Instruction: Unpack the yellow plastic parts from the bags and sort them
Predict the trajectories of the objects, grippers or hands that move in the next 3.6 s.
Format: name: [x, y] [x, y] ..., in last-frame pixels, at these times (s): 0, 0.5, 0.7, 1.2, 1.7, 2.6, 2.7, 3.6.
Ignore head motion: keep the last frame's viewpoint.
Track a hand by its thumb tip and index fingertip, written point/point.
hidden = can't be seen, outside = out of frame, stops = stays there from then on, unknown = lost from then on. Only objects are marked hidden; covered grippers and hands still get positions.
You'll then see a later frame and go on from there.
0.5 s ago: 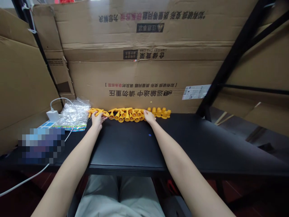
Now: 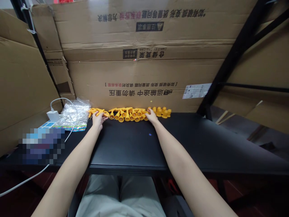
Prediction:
yellow plastic horn tube: [104, 113] [104, 112] [104, 113] [105, 113] [111, 115] [118, 118] stops
yellow plastic cap: [149, 110] [149, 111] [150, 111] [137, 108] [126, 119] [128, 118] stops
left hand: [104, 113]/[99, 110] [105, 112]/[99, 110] [105, 113]/[100, 110] [106, 113]/[102, 111] [107, 113]/[105, 113] [114, 120]/[115, 111] [113, 120]/[115, 114] [113, 121]/[114, 117]

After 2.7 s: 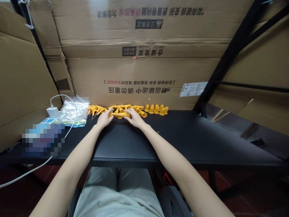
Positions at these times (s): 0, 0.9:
right hand: [125, 117]/[122, 111] [126, 111]/[127, 115]

